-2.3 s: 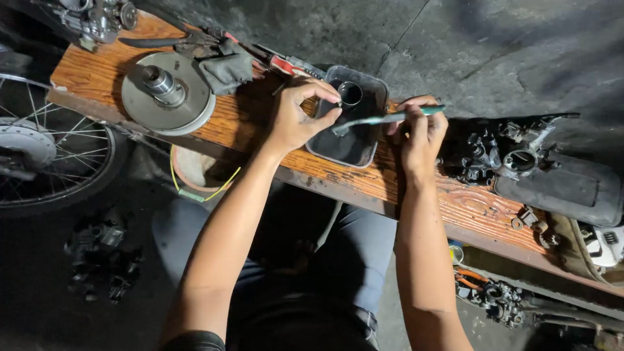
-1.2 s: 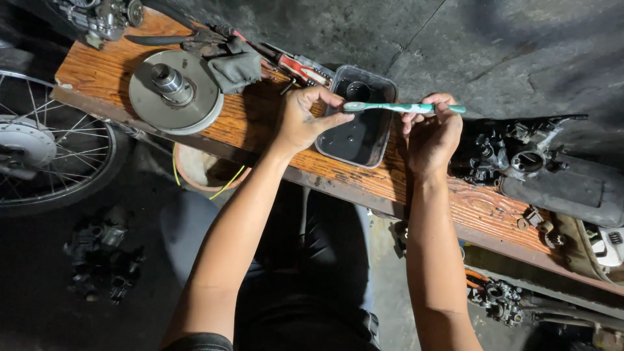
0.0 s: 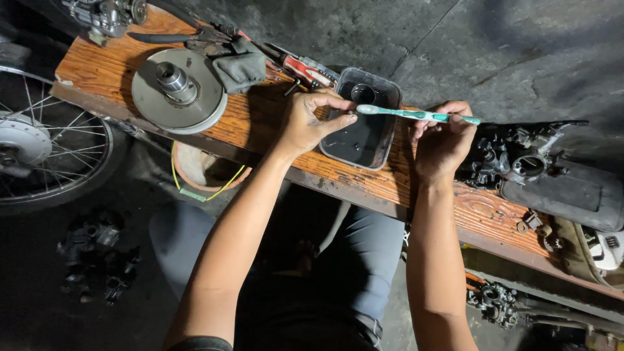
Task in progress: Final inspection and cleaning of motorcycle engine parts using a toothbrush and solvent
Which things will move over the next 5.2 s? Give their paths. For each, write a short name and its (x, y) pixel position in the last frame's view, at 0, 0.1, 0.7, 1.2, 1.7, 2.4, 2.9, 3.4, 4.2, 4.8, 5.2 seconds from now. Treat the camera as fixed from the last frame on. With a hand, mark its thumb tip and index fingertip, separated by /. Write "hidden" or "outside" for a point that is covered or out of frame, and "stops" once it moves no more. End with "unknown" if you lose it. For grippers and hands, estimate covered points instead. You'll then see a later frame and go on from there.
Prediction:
green and white toothbrush: (418, 115) (412, 116) (415, 117) (412, 117) (421, 118) (424, 122) (406, 129) (408, 124) (418, 121) (417, 121) (421, 116)
right hand: (459, 116)/(447, 111) (453, 115)/(439, 110) (451, 117)/(440, 113) (448, 120)/(439, 115) (461, 123)/(448, 117) (455, 120)/(445, 119) (433, 119)/(422, 121) (433, 114)/(423, 117) (460, 124)/(446, 117) stops

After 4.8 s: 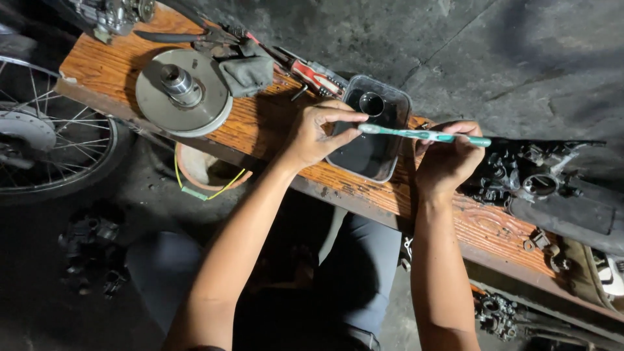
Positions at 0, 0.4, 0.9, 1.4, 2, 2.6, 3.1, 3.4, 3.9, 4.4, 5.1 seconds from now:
right hand: (464, 137)/(453, 130) (469, 138)/(457, 131) (462, 125)/(445, 125) (459, 133)/(444, 130) (456, 138)/(446, 131) (456, 134)/(447, 127) (441, 130)/(434, 131) (476, 137)/(463, 132) (461, 136)/(450, 129) (469, 137)/(459, 130) (449, 134)/(439, 129)

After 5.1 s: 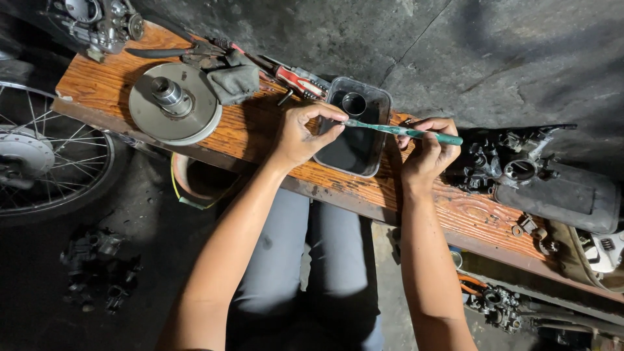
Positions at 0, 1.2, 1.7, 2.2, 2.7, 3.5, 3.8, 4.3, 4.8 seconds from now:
small metal roller: (343, 123) (345, 124) (334, 119) (279, 127) hidden hidden hidden hidden hidden
left hand: (346, 129)/(348, 121) (349, 130)/(347, 119) (337, 123)/(338, 115) (285, 131)/(288, 126) (288, 136)/(290, 128) (333, 120)/(333, 107) (334, 116)/(330, 109) (338, 111)/(335, 116) (348, 124)/(347, 112)

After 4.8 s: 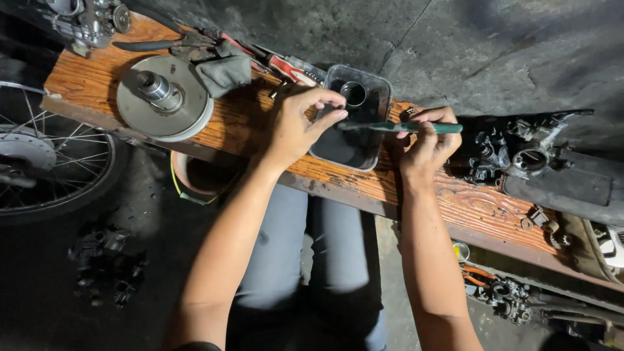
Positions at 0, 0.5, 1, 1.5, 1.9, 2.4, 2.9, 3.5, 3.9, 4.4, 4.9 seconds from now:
green and white toothbrush: (400, 127) (404, 118) (411, 118) (418, 120) (412, 120) (407, 123) (402, 126) (404, 117) (414, 119) (416, 117) (407, 114)
small metal roller: (342, 107) (340, 113) (340, 114) (343, 120) (341, 117) (341, 118) (340, 119) (341, 114) stops
left hand: (346, 116)/(346, 103) (345, 121)/(341, 97) (346, 121)/(342, 97) (345, 121)/(342, 121) (346, 124)/(343, 101) (346, 125)/(336, 97) (342, 120)/(343, 116) (345, 120)/(338, 90) (347, 120)/(339, 96) (346, 117)/(343, 116) (348, 118)/(341, 91)
right hand: (424, 120)/(415, 120) (444, 118)/(430, 115) (450, 120)/(439, 114) (461, 123)/(450, 117) (454, 122)/(441, 116) (447, 122)/(436, 118) (427, 117)/(417, 118) (443, 120)/(432, 114) (455, 121)/(446, 116) (457, 119)/(447, 114) (447, 117)/(435, 113)

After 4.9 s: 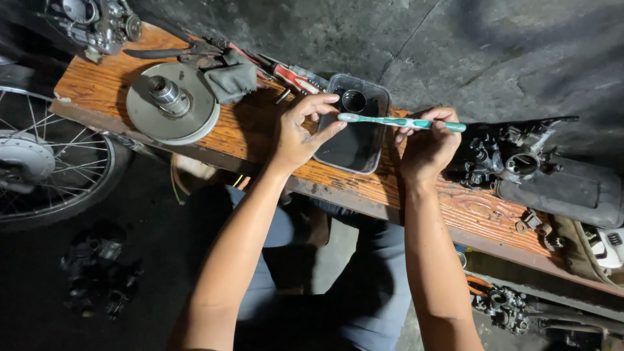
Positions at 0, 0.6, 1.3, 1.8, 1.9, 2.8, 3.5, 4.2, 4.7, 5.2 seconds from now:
green and white toothbrush: (402, 122) (408, 123) (410, 119) (387, 120) (393, 122) (403, 122) (410, 124) (394, 130) (404, 122) (401, 120)
left hand: (347, 125)/(340, 100) (346, 123)/(340, 105) (344, 121)/(338, 100) (347, 125)/(342, 103) (347, 125)/(340, 103) (343, 119)/(342, 115) (343, 122)/(336, 97) (339, 124)/(338, 121) (338, 120)/(332, 97) (341, 124)/(331, 100)
right hand: (440, 124)/(428, 120) (447, 121)/(433, 117) (443, 121)/(436, 115) (422, 119)/(412, 115) (429, 121)/(417, 117) (432, 121)/(423, 117) (449, 123)/(439, 120) (419, 118)/(412, 120) (445, 121)/(433, 116) (440, 120)/(427, 116)

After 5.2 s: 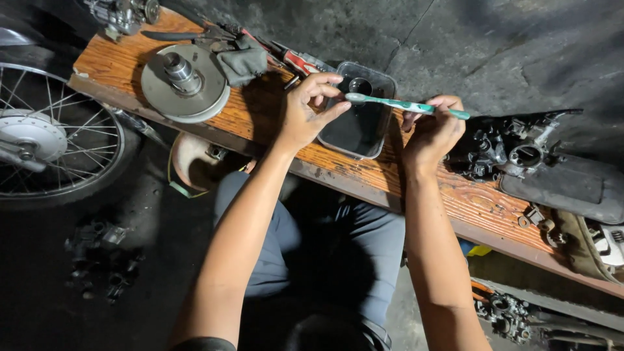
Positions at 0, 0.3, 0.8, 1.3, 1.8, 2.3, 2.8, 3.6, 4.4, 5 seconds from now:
green and white toothbrush: (408, 105) (414, 107) (405, 118) (405, 118) (411, 122) (411, 122) (411, 121) (409, 115) (398, 109) (401, 109)
small metal roller: (345, 98) (347, 101) (316, 77) hidden hidden hidden hidden hidden hidden hidden
left hand: (349, 106)/(341, 81) (348, 107)/(341, 84) (319, 82)/(314, 71) (280, 109)/(283, 99) (339, 110)/(343, 93) (331, 94)/(332, 91) (349, 101)/(347, 98) (346, 110)/(352, 102) (345, 117)/(347, 107) (346, 117)/(347, 106)
right hand: (446, 105)/(433, 102) (452, 108)/(441, 104) (430, 113)/(424, 113) (433, 111)/(422, 114) (436, 114)/(428, 117) (433, 114)/(425, 118) (434, 112)/(427, 116) (437, 105)/(424, 109) (431, 105)/(422, 102) (437, 105)/(426, 102)

